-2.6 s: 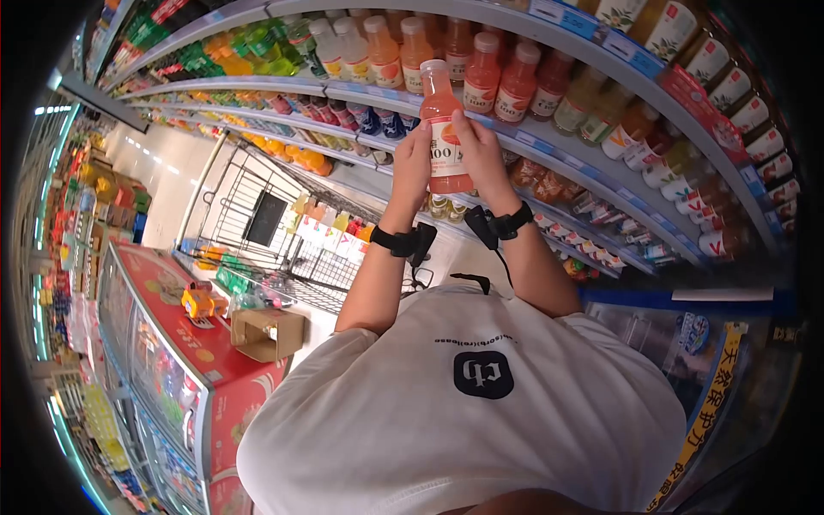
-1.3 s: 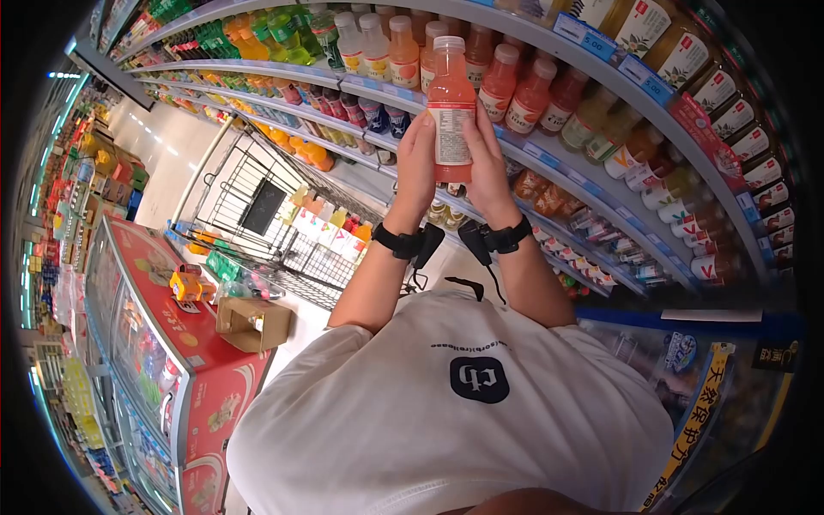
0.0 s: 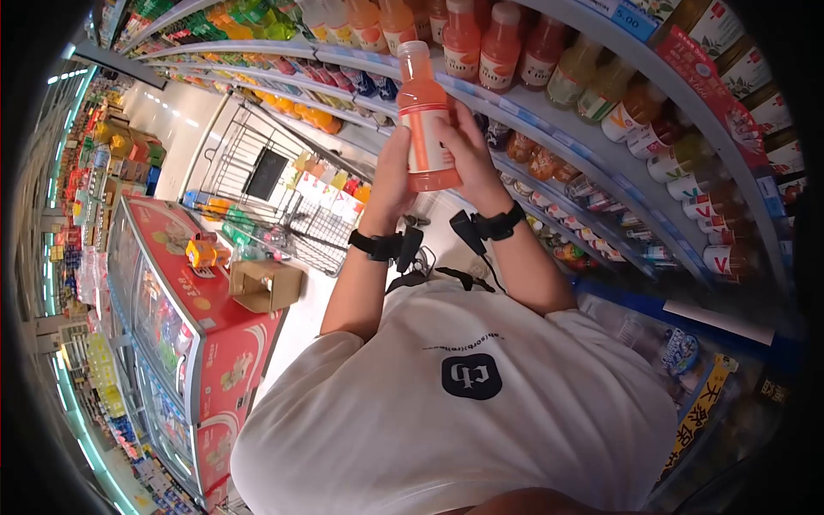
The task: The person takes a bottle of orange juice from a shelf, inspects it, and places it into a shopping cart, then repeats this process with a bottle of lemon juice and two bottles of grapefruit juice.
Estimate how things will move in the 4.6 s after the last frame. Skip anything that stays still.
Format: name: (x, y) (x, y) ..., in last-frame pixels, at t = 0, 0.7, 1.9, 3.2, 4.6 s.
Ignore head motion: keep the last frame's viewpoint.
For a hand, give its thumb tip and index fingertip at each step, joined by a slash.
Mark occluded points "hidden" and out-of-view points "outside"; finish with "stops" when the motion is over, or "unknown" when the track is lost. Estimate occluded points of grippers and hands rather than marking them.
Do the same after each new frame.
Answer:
pink grapefruit juice bottle: (426, 121) (274, 200) (286, 191) (305, 173) (305, 173)
left hand: (401, 126)/(427, 120) (242, 217)/(259, 202) (272, 205)/(279, 208) (297, 202)/(303, 203) (359, 279)/(360, 281)
right hand: (438, 122)/(437, 95) (277, 170)/(283, 163) (285, 175)/(290, 181) (318, 184)/(320, 186) (498, 300)/(498, 305)

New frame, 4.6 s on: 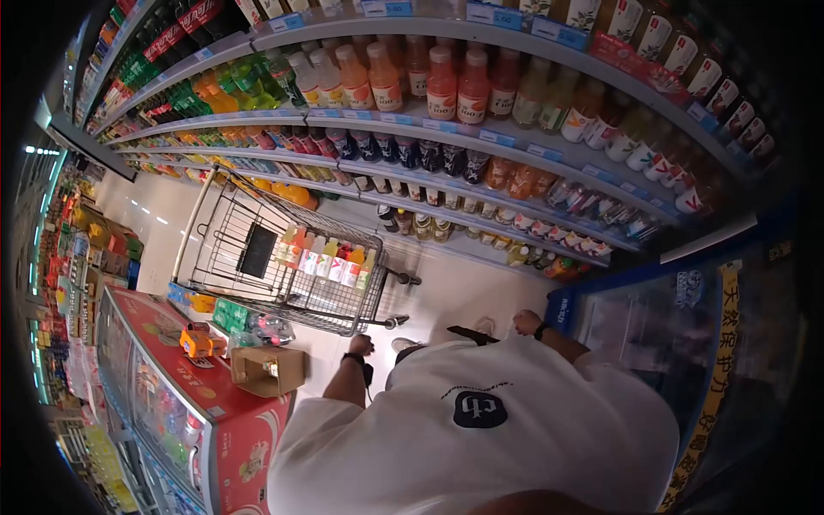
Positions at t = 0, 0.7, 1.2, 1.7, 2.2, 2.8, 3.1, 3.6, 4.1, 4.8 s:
pink grapefruit juice bottle: (472, 86) (472, 86) (472, 86) (477, 88) (484, 92) (471, 127) (478, 129) (493, 132) (479, 132) (458, 135)
left hand: (373, 338)/(373, 341) (431, 190)/(429, 189) (460, 105)/(449, 74) (468, 87)/(460, 64) (475, 97)/(465, 75) (466, 129)/(473, 127) (458, 126)/(478, 133) (481, 137)/(481, 121) (458, 135)/(468, 118) (451, 160)/(442, 124)
right hand: (513, 319)/(513, 324) (542, 260)/(541, 257) (484, 99)/(492, 84) (472, 97)/(485, 74) (472, 106)/(490, 74) (483, 120)/(474, 119) (498, 129)/(477, 128) (509, 126)/(497, 117) (497, 122)/(497, 105) (448, 122)/(466, 103)

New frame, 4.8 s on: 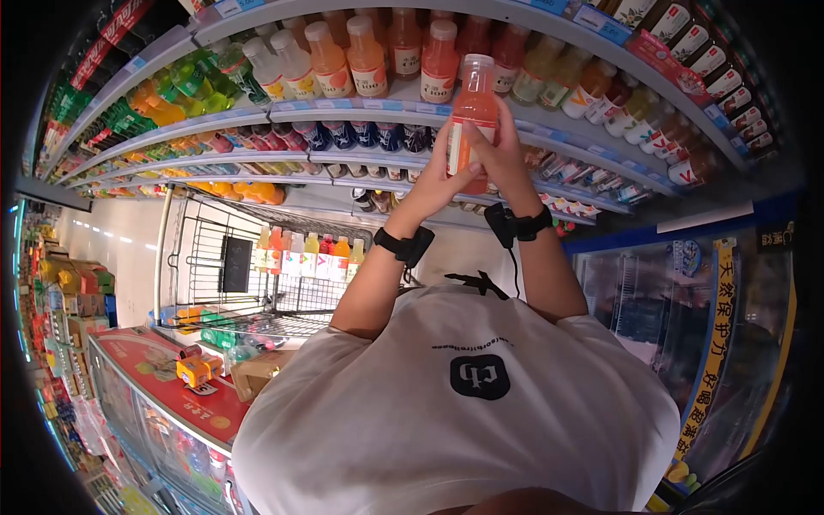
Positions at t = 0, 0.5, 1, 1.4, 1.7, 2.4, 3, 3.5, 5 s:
pink grapefruit juice bottle: (472, 127) (475, 135) (458, 180) (400, 214) (346, 268) (274, 317) (294, 279) (284, 256) (247, 239)
left hand: (478, 164)/(457, 117) (479, 161)/(465, 133) (457, 199)/(457, 180) (412, 246)/(398, 221) (357, 307)/(337, 274) (269, 359)/(247, 346) (288, 295)/(290, 296) (276, 271)/(281, 271) (305, 333)/(303, 339)
right hand: (474, 120)/(485, 92) (487, 143)/(486, 104) (498, 184)/(476, 161) (424, 240)/(408, 198) (345, 263)/(326, 246) (270, 295)/(265, 294) (292, 257)/(294, 258) (283, 240)/(286, 240) (355, 235)/(351, 224)

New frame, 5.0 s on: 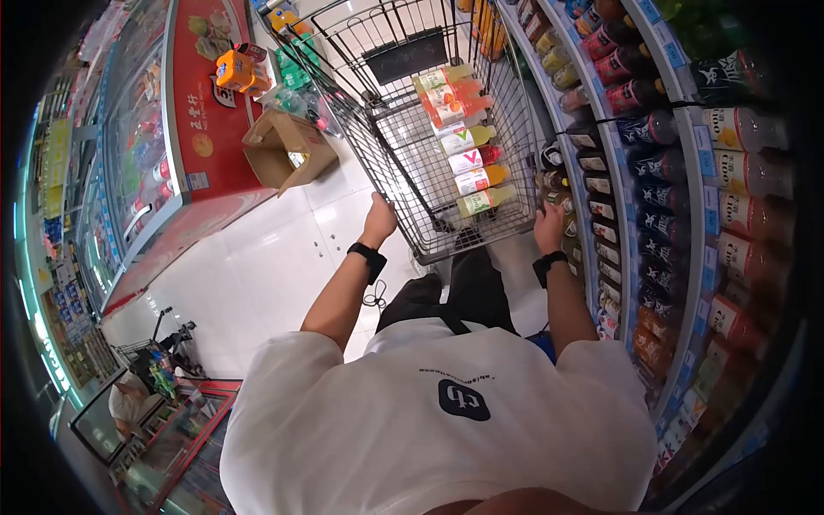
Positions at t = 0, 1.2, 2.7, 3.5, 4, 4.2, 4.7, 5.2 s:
pink grapefruit juice bottle: (738, 322) (738, 322) (739, 327) (731, 408) (718, 393) (716, 398) (711, 388) (715, 395)
metal wire shopping cart: (434, 129) (455, 38) (467, 80) stops
left hand: (393, 203)/(382, 201) (359, 137)/(353, 132) (727, 337)/(749, 321) (726, 418)/(745, 388) (709, 396)/(717, 371) (707, 401)/(715, 376) (702, 397)/(708, 372) (705, 406)/(716, 382)
right hand: (538, 211)/(545, 199) (531, 158)/(538, 144) (722, 330)/(738, 328) (716, 418)/(738, 399) (714, 414)/(720, 384) (712, 420)/(719, 389) (709, 411)/(717, 380) (710, 412)/(720, 383)

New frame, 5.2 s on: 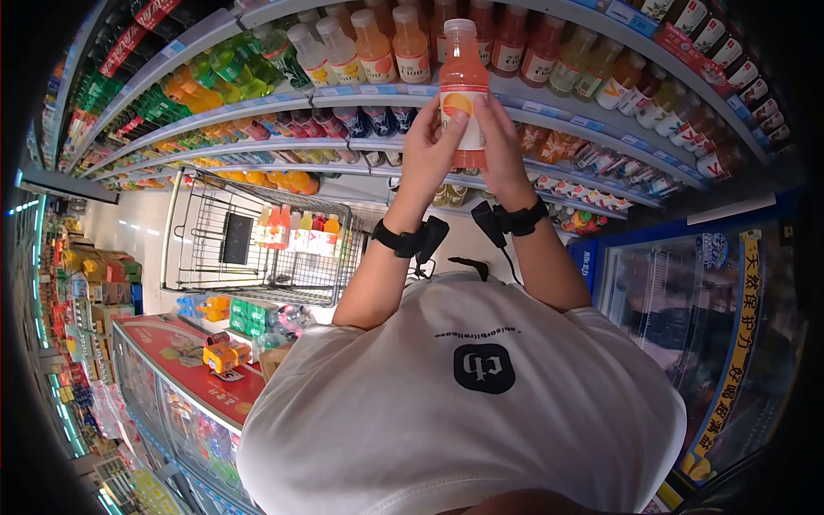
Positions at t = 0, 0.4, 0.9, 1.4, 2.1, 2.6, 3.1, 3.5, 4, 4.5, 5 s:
pink grapefruit juice bottle: (463, 98) (450, 96) (446, 94) (434, 102) (383, 118) (376, 127) (386, 133) (358, 181) (284, 244) (243, 273) (259, 234)
left hand: (461, 114)/(457, 98) (443, 107)/(447, 92) (437, 102)/(443, 90) (423, 108)/(425, 100) (368, 123)/(382, 117) (359, 129)/(372, 118) (377, 136)/(382, 126) (348, 185)/(344, 170) (298, 282)/(284, 256) (237, 302)/(236, 293) (257, 253)/(266, 252)
right hand: (487, 99)/(464, 90) (478, 98)/(468, 76) (474, 93)/(470, 68) (455, 97)/(441, 82) (382, 152)/(395, 98) (395, 125)/(389, 107) (401, 127)/(391, 105) (364, 172)/(345, 164) (281, 224)/(271, 218) (247, 249)/(246, 247) (270, 217)/(274, 220)

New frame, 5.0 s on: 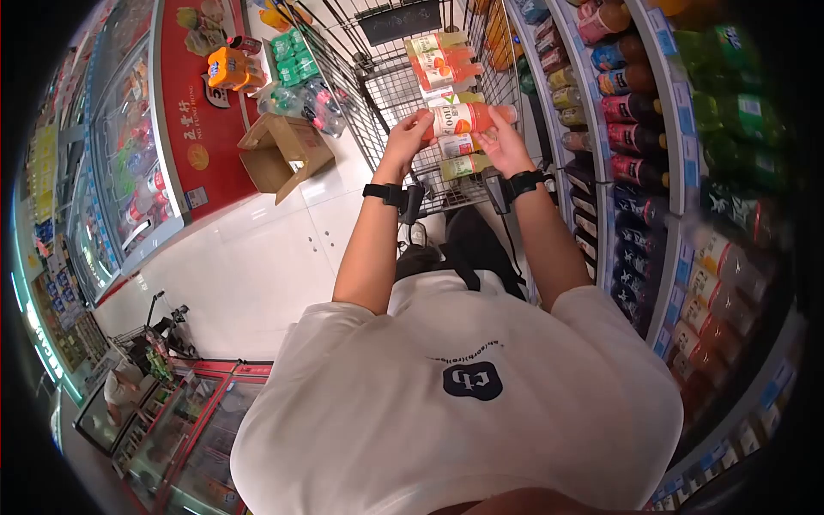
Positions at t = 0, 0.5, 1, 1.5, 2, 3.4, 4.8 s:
pink grapefruit juice bottle: (466, 120) (454, 92) (450, 90) (449, 81) stops
metal wire shopping cart: (422, 93) (422, 93) (422, 93) (422, 93) (420, 94) (405, 24) hidden
left hand: (429, 115)/(431, 117) (428, 92)/(434, 103) (430, 95)/(417, 95) (385, 152)/(378, 145) (388, 180)/(384, 196) (373, 158)/(369, 166) (697, 380)/(717, 370)
right hand: (491, 112)/(486, 112) (466, 84)/(466, 90) (467, 83)/(472, 94) (496, 136)/(502, 130) (517, 176)/(526, 170) (488, 322)/(486, 323) (692, 372)/(705, 380)

